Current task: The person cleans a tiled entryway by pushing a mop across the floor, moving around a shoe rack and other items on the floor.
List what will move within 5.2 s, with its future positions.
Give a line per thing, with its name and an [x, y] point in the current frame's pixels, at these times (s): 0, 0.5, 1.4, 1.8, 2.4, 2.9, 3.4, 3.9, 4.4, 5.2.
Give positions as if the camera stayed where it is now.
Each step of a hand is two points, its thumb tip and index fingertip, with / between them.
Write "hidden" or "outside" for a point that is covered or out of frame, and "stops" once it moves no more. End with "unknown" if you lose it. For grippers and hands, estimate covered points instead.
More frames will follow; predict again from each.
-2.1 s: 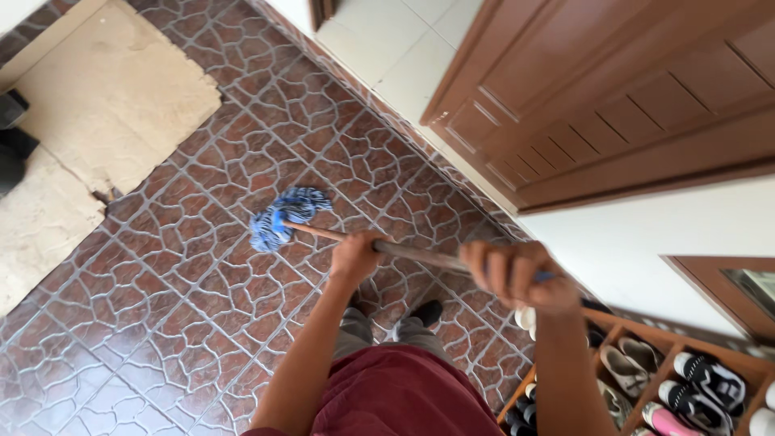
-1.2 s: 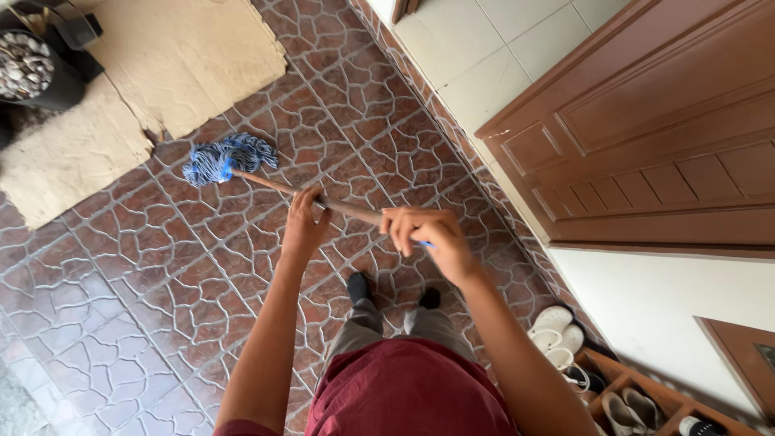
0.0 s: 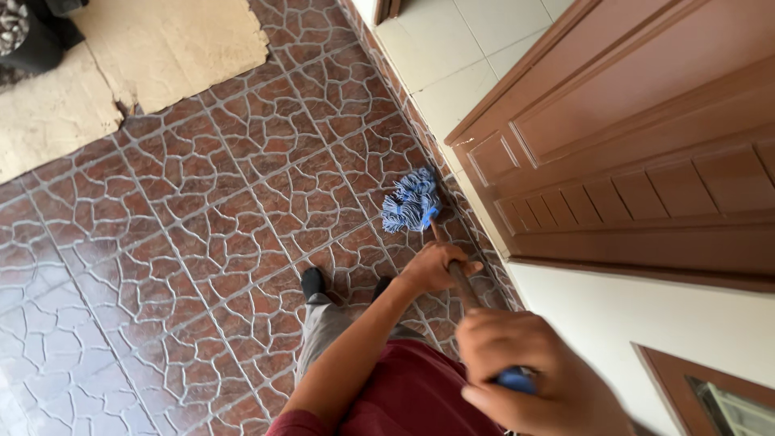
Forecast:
blue string mop with wooden handle: [440, 239] [382, 246] [118, 238] [32, 236] [30, 187] [104, 103] [210, 47] [207, 85] [110, 162] [67, 209]
left hand: [480, 269]/[456, 278] [457, 266]/[443, 270] [218, 239]/[220, 232] [146, 235]/[129, 230] [147, 172]/[141, 171] [235, 88]/[250, 118] [320, 61]/[321, 71] [304, 97]/[311, 96] [223, 149]/[228, 150] [169, 179]/[174, 176]
right hand: [472, 395]/[507, 389] [629, 394]/[614, 389] [200, 315]/[227, 313] [94, 292]/[117, 298] [104, 196]/[133, 214] [161, 50]/[195, 74] outside/[233, 24] outside outside/[192, 48] [100, 56]/[138, 93]

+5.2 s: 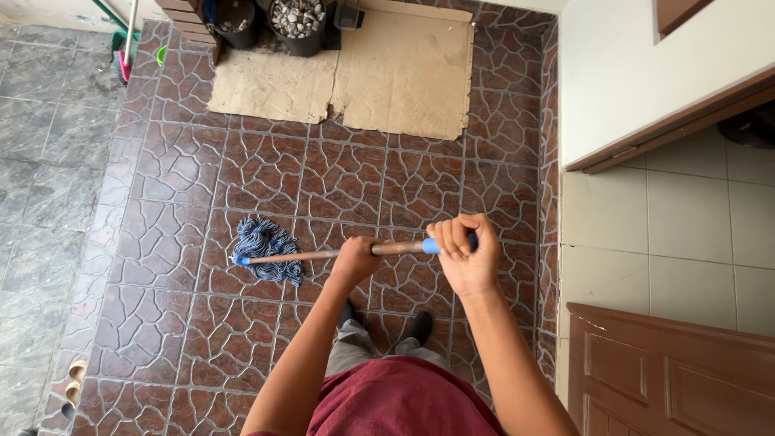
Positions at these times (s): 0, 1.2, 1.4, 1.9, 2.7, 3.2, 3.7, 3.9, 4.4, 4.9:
blue string mop with wooden handle: [327, 254] [560, 277] [556, 277] [482, 250] [317, 242] [320, 247] [423, 248] [477, 251] [503, 257] [486, 259]
left hand: [382, 248]/[385, 246] [573, 272]/[554, 219] [566, 271]/[549, 220] [526, 274]/[531, 262] [365, 247]/[363, 246] [367, 250]/[371, 248] [489, 245]/[480, 254] [550, 252]/[533, 263] [576, 264]/[564, 271] [537, 276]/[531, 274]
right hand: [466, 213]/[470, 250] [760, 348]/[753, 387] [742, 346]/[736, 383] [710, 299]/[687, 338] [457, 208]/[455, 235] [477, 205]/[469, 240] [702, 228]/[653, 261] outside/[756, 287] outside [723, 305]/[695, 336]

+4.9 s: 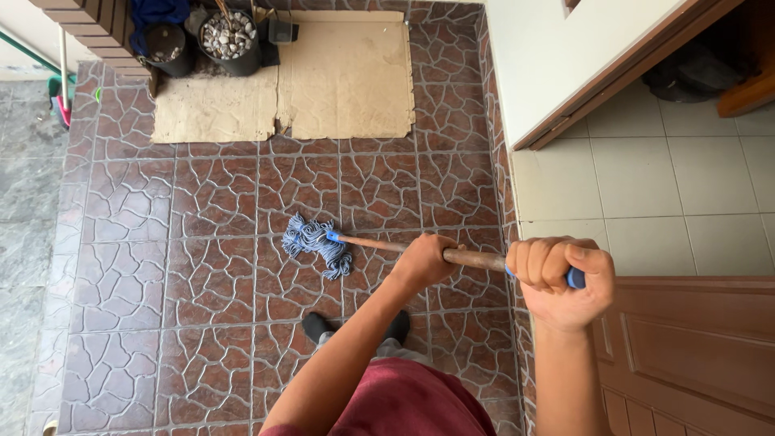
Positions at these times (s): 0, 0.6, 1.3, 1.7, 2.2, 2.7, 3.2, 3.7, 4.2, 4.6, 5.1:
blue string mop with wooden handle: [396, 247] [253, 250] [228, 254] [312, 245] [437, 242] [420, 246] [308, 253] [206, 253] [271, 239] [387, 246] [425, 252]
left hand: [461, 256]/[456, 255] [319, 250]/[325, 244] [306, 244]/[298, 255] [390, 241]/[383, 250] [495, 266]/[465, 276] [477, 270]/[468, 276] [375, 270]/[380, 263] [283, 254]/[270, 259] [357, 238]/[349, 248] [456, 262]/[447, 263] [478, 273]/[479, 265]
right hand: [579, 252]/[567, 286] [368, 220]/[363, 253] [311, 265]/[325, 260] [405, 289]/[403, 284] [492, 348]/[489, 343] [496, 353]/[526, 359] [412, 303]/[432, 313] [296, 259]/[308, 283] [384, 263]/[401, 292] [505, 304]/[495, 342] [620, 279]/[610, 314]

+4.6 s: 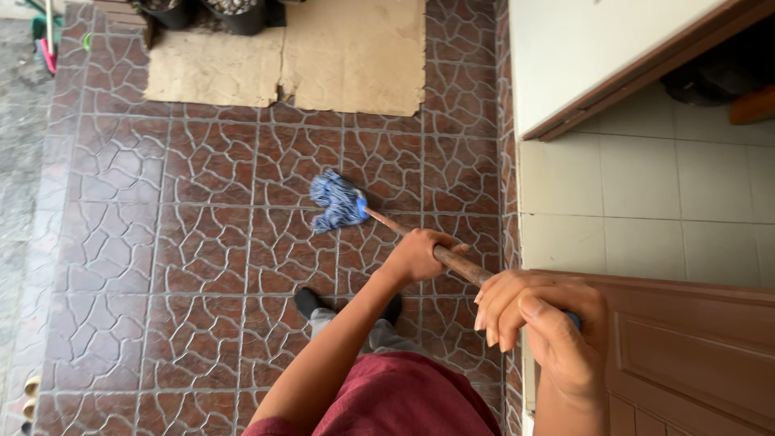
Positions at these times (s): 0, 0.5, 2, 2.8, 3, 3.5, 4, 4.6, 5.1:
blue string mop with wooden handle: [401, 230] [437, 239] [244, 232] [433, 254] [463, 263] [448, 282] [326, 301] [148, 285] [150, 292]
left hand: [466, 251]/[455, 251] [485, 263]/[487, 255] [327, 223]/[314, 238] [503, 259]/[483, 271] [523, 277]/[506, 280] [506, 303]/[493, 305] [409, 313]/[406, 312] [231, 279]/[232, 274] [244, 281]/[234, 283]
right hand: [538, 305]/[521, 342] [655, 286]/[636, 320] [374, 203]/[390, 240] [621, 304]/[632, 352] [598, 343]/[598, 372] outside/[606, 435] outside/[523, 434] [209, 349]/[208, 364] [238, 343]/[242, 374]

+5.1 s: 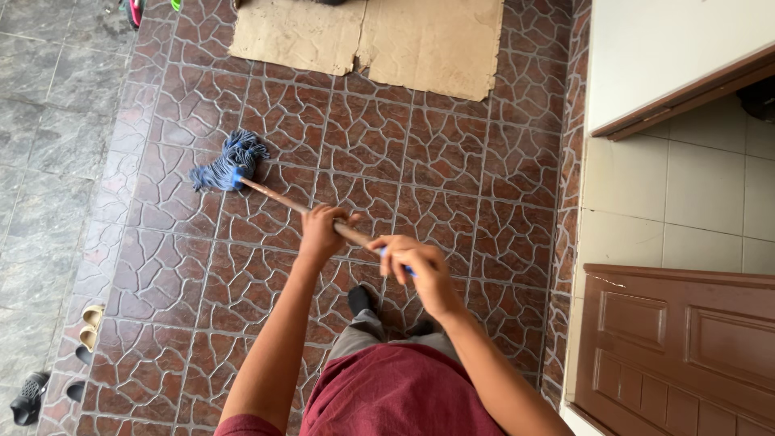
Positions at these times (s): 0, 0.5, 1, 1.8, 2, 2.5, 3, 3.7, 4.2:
blue string mop with wooden handle: [299, 207] [465, 256] [608, 324] [544, 346] [485, 328] [351, 279] [300, 269] [502, 349] [596, 391]
left hand: [359, 219]/[346, 221] [516, 269]/[498, 278] [609, 335]/[571, 339] [583, 357]/[568, 350] [534, 335]/[516, 335] [394, 276]/[399, 269] [354, 267]/[341, 269] [554, 347]/[538, 350] [616, 400]/[597, 396]
right hand: [404, 251]/[403, 281] [628, 341]/[626, 370] [639, 415]/[641, 431] outside outside [478, 355]/[478, 369] [400, 319]/[392, 344] outside outside

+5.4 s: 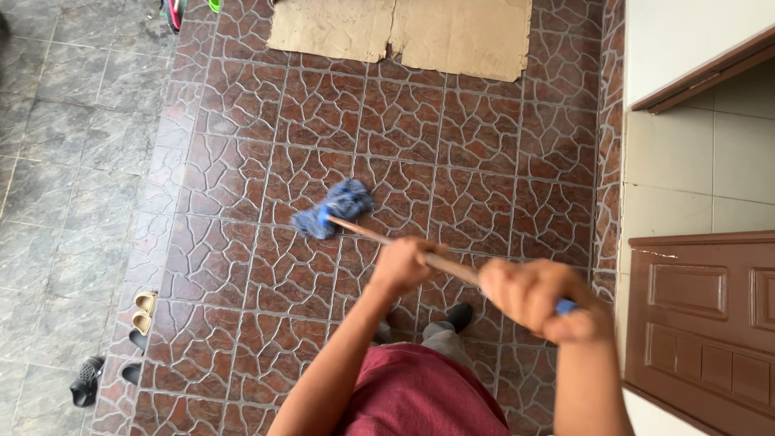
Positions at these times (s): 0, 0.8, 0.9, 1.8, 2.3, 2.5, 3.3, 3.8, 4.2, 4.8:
blue string mop with wooden handle: [380, 239] [309, 207] [335, 209] [580, 282] [530, 285] [483, 274] [308, 200] [292, 197] [356, 206] [500, 241]
left hand: [442, 260]/[444, 253] [369, 218]/[357, 219] [397, 220]/[387, 223] [598, 314]/[574, 319] [583, 340]/[564, 334] [540, 324]/[531, 317] [361, 217]/[354, 216] [343, 210]/[335, 204] [411, 220]/[403, 221] [536, 274]/[516, 280]
right hand: [548, 332]/[551, 331] [402, 249]/[396, 266] [443, 249]/[440, 272] [588, 390]/[602, 395] outside outside [404, 263]/[397, 267] [392, 230]/[382, 254] [479, 253]/[468, 278] [551, 343]/[547, 343]

